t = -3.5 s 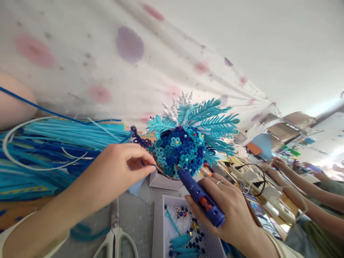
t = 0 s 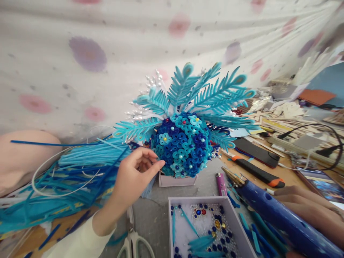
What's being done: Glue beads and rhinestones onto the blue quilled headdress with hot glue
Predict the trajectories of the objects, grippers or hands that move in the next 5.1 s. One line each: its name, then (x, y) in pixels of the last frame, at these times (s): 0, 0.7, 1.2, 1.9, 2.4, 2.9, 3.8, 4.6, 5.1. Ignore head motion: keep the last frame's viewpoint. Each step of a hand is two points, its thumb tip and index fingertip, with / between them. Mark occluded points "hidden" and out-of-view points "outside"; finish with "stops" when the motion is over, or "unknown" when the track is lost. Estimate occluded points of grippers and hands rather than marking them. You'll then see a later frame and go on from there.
blue hot glue gun: hidden hidden (297, 190) (289, 193) (274, 194) (310, 203) (172, 170) (159, 172) (199, 176)
left hand: (163, 160)/(156, 159) (141, 157)/(147, 155) (205, 212)/(202, 218) (195, 208)/(200, 210) (211, 222)/(204, 240) (128, 169)/(142, 171) (136, 159)/(139, 159) (136, 156)/(137, 159) (149, 160)/(151, 158)

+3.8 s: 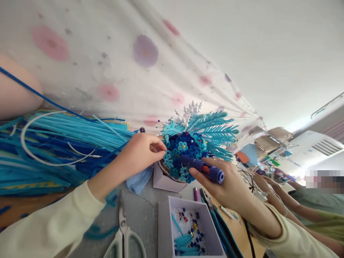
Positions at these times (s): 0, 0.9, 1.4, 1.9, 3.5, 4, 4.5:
blue hot glue gun: (203, 168) (200, 166) (226, 174) (254, 183) (253, 189) (264, 203) (275, 218)
left hand: (163, 153)/(165, 154) (162, 150)/(165, 153) (168, 157)/(169, 157) (171, 155)/(174, 158) (177, 153)/(173, 155) (177, 153)/(171, 154) (183, 156)/(184, 159)

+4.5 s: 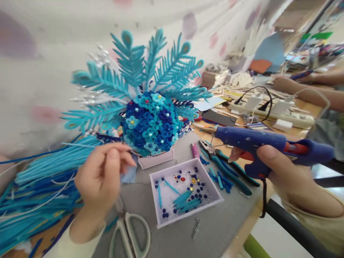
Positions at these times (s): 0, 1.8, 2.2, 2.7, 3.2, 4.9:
blue hot glue gun: (266, 147) hidden (159, 170) (144, 167) (144, 167) hidden
left hand: (114, 142)/(125, 142) (94, 155)/(99, 148) (98, 152)/(102, 150) (90, 149)/(92, 149) (91, 148)/(91, 150) (131, 151)/(129, 154)

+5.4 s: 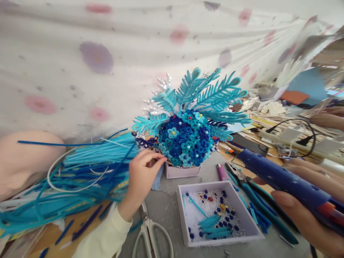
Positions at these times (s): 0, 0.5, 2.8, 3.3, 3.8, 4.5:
blue hot glue gun: hidden (292, 184) (301, 199) (301, 205) (302, 213) (205, 192)
left hand: (163, 157)/(164, 159) (164, 156)/(164, 158) (196, 220)/(203, 229) (186, 196)/(186, 203) (187, 207)/(196, 211) (150, 178)/(150, 193)

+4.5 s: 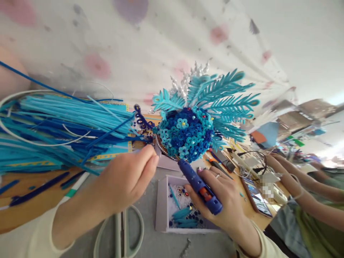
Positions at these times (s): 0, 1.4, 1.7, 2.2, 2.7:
blue hot glue gun: (199, 186) (251, 211) (268, 203) (267, 203) (262, 201)
left hand: (154, 159)/(148, 173) (164, 161)/(166, 162) (171, 158)/(168, 155) (172, 157)/(169, 155) (171, 154)/(167, 154)
right hand: (187, 183)/(196, 187) (232, 206)/(236, 204) (263, 203)/(254, 202) (265, 204)/(253, 200) (258, 203)/(251, 200)

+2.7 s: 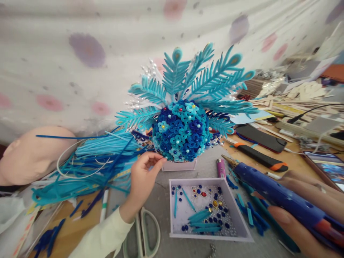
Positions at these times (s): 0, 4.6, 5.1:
left hand: (164, 159)/(162, 159) (170, 180)/(149, 199) (189, 217)/(205, 192)

